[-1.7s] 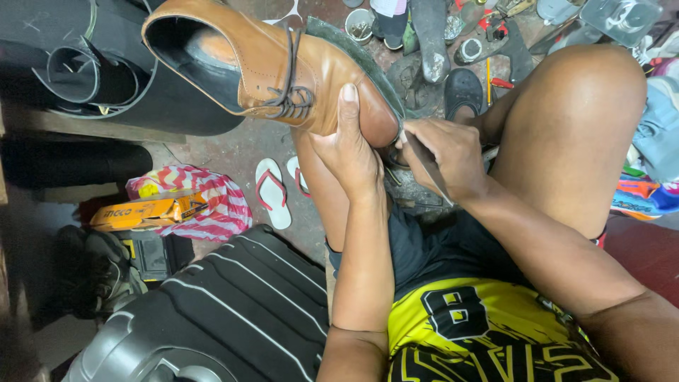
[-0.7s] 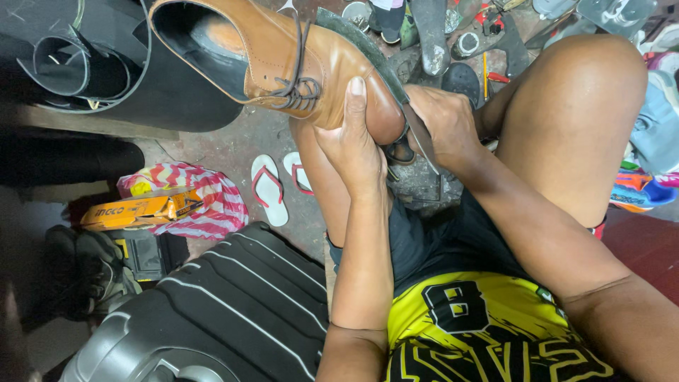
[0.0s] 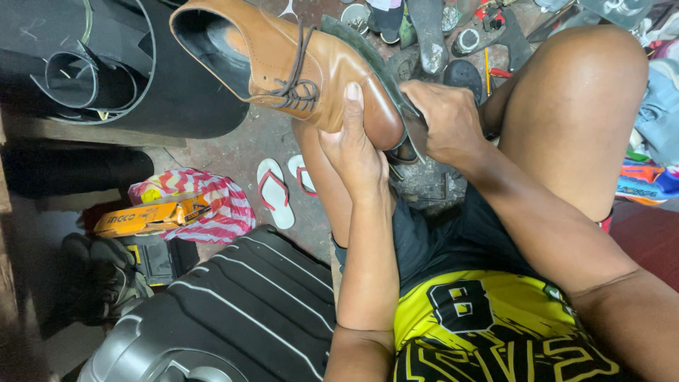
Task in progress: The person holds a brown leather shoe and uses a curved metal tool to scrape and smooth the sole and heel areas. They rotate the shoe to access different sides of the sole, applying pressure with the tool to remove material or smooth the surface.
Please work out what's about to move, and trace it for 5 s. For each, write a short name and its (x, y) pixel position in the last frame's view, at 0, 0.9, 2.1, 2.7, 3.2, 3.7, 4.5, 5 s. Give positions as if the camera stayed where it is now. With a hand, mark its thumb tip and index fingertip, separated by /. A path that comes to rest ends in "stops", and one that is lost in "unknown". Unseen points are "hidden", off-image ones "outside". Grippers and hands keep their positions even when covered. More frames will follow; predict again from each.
brown leather lace-up shoe: (297, 72) (309, 74) (309, 85) (300, 90) (294, 91) (295, 91) (297, 97) (298, 103)
curved metal cobbler's knife: (415, 132) (429, 155) (432, 154) (415, 148) (406, 143) (403, 142) (406, 150) (403, 149)
left hand: (352, 91)/(336, 72) (364, 97)/(351, 78) (362, 111)/(348, 90) (353, 117)/(339, 96) (347, 116)/(337, 98) (346, 118)/(336, 97) (350, 126)/(339, 105) (345, 135)/(337, 110)
right hand: (403, 117)/(400, 92) (410, 131)/(417, 110) (416, 139)/(422, 125) (401, 134)/(410, 113) (391, 129)/(398, 105) (386, 128)/(398, 108) (384, 139)/(397, 116) (389, 134)/(398, 129)

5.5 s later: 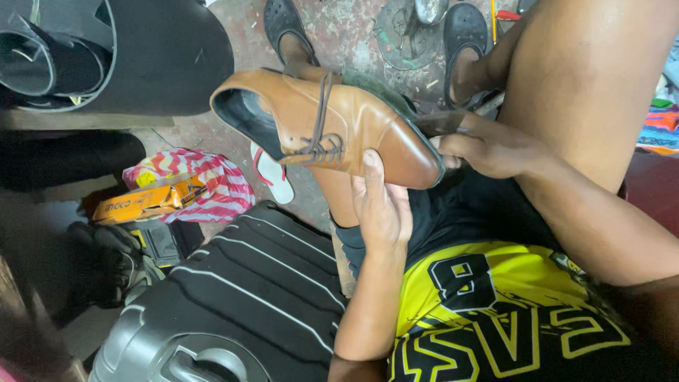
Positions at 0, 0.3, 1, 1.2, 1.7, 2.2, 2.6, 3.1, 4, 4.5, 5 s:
brown leather lace-up shoe: (329, 125) (333, 124) (332, 138) (324, 138) (317, 137) (313, 131) (319, 132) (320, 138) (321, 136) (319, 130) (312, 132)
curved metal cobbler's knife: (433, 124) (445, 135) (440, 146) (441, 139) (436, 135) (438, 138) (450, 129) (435, 150) (426, 152) (424, 151) (416, 156)
left hand: (368, 157)/(364, 132) (368, 157)/(389, 149) (308, 134)/(296, 138) (266, 153)/(250, 149) (303, 123)/(256, 104) (378, 141)/(352, 114) (412, 175)/(384, 128) (412, 177)/(377, 130) (351, 193)/(341, 188) (380, 194)/(386, 173) (377, 156)/(367, 135)
right hand: (432, 150)/(410, 141) (431, 159)/(412, 121) (409, 171)/(414, 146) (409, 160)/(406, 143) (428, 154)/(409, 120) (424, 152)/(410, 126) (440, 146)/(416, 122) (419, 155)/(418, 135) (404, 146)/(394, 109) (412, 140)/(404, 108) (406, 150)/(404, 121)

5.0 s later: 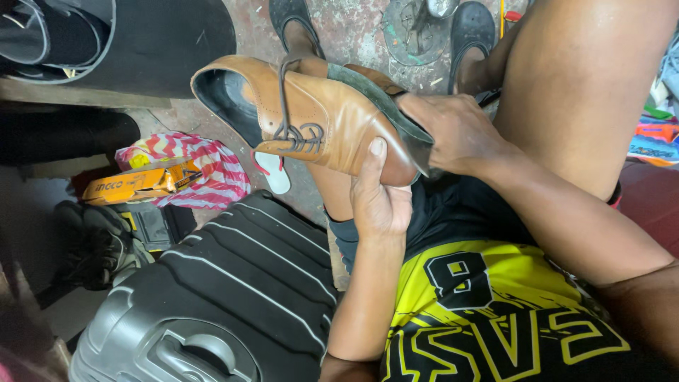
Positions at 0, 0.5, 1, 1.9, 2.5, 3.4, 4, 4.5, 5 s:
brown leather lace-up shoe: (311, 119) (296, 98) (276, 22) (292, 29) (293, 26) (298, 35) (300, 57) (324, 115) (327, 114)
curved metal cobbler's knife: (418, 151) (428, 154) (426, 82) (421, 53) (426, 92) (426, 85) (417, 73) (420, 133) (424, 153)
left hand: (378, 148)/(368, 126) (385, 145)/(373, 108) (379, 71)/(364, 26) (386, 81)/(373, 43) (380, 84)/(369, 45) (384, 89)/(376, 53) (382, 111)/(375, 73) (359, 152)/(378, 127) (367, 148)/(378, 122)
right hand: (408, 143)/(408, 113) (410, 127)/(412, 93) (405, 45)/(423, 12) (401, 29)/outside (410, 57)/(421, 24) (408, 54)/(415, 7) (398, 73)/(411, 35) (412, 135)/(411, 103) (407, 134)/(412, 105)

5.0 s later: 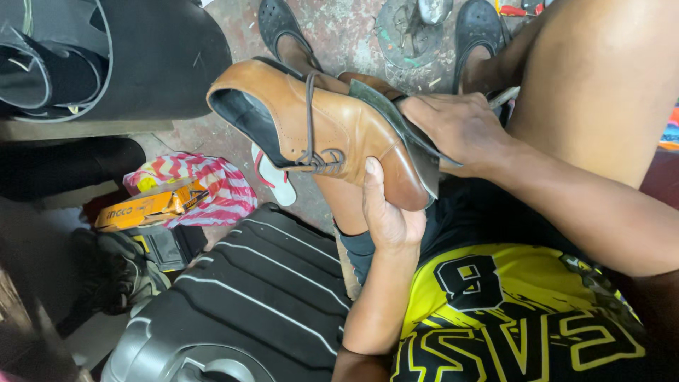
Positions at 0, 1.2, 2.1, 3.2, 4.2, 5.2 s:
brown leather lace-up shoe: (327, 132) (339, 138) (323, 165) stops
curved metal cobbler's knife: (425, 164) (417, 130) (401, 160) (417, 190) (410, 173) (396, 150)
left hand: (369, 164)/(378, 136) (356, 191)/(295, 185) (333, 149)/(296, 125) (333, 143)/(298, 116) stops
right hand: (407, 147)/(410, 118) (422, 148)/(413, 101) (415, 174)/(396, 131) (397, 176)/(396, 146) (400, 168)/(385, 126) (409, 153)/(374, 108)

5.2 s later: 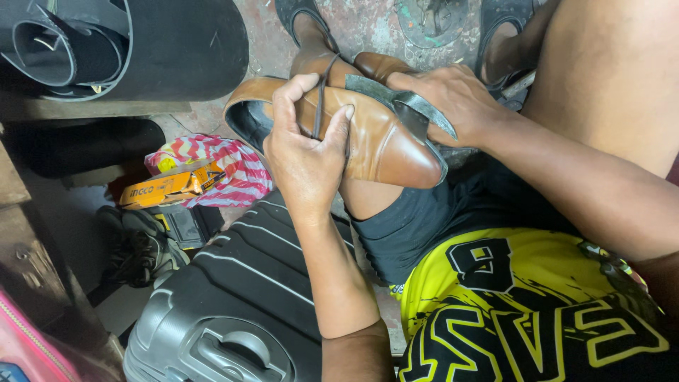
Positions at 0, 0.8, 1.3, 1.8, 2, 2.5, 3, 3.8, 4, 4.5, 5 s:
curved metal cobbler's knife: (414, 121) (421, 126) (414, 114) (414, 122) (417, 122) (423, 129) (415, 119) (425, 126) (423, 120) (411, 112) (426, 127)
left hand: (347, 111)/(309, 80) (353, 109)/(315, 74) (350, 113)/(307, 78) (340, 102)/(288, 84) (349, 97)/(303, 78) (356, 95)/(310, 62) (352, 100)/(303, 65) (363, 103)/(314, 62) (360, 104)/(315, 64) (355, 109)/(306, 69) (363, 109)/(315, 63)
right hand: (427, 125)/(392, 75) (402, 118)/(410, 93) (420, 122)/(396, 91) (406, 123)/(406, 91) (424, 130)/(408, 91) (409, 117)/(415, 90) (395, 109)/(407, 89) (409, 122)/(416, 95) (407, 116)/(414, 91) (425, 119)/(412, 91) (414, 124)/(420, 97)

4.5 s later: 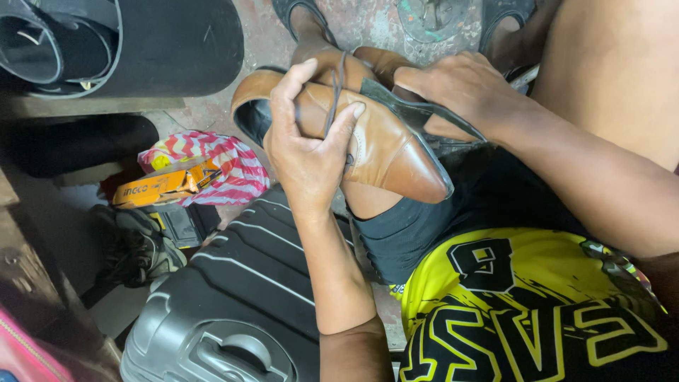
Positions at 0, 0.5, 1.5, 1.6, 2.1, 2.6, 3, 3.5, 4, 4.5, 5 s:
curved metal cobbler's knife: (413, 110) (428, 126) (429, 123) (431, 123) (433, 126) (428, 127) (422, 124) (416, 117) (423, 124) (408, 107) (423, 127)
left hand: (356, 109)/(306, 68) (364, 108)/(315, 62) (371, 122)/(312, 80) (374, 121)/(316, 80) (375, 113)/(322, 63) (375, 115)/(329, 58) (370, 117)/(324, 66) (369, 122)/(321, 68) (376, 123)/(329, 73) (368, 124)/(318, 74) (375, 122)/(326, 70)
right hand: (427, 118)/(414, 90) (416, 123)/(422, 95) (411, 125)/(416, 108) (414, 128)/(420, 110) (425, 123)/(423, 101) (416, 127)/(423, 98) (403, 123)/(418, 96) (432, 127)/(414, 88) (419, 126)/(415, 92) (423, 122)/(411, 80) (416, 123)/(418, 91)

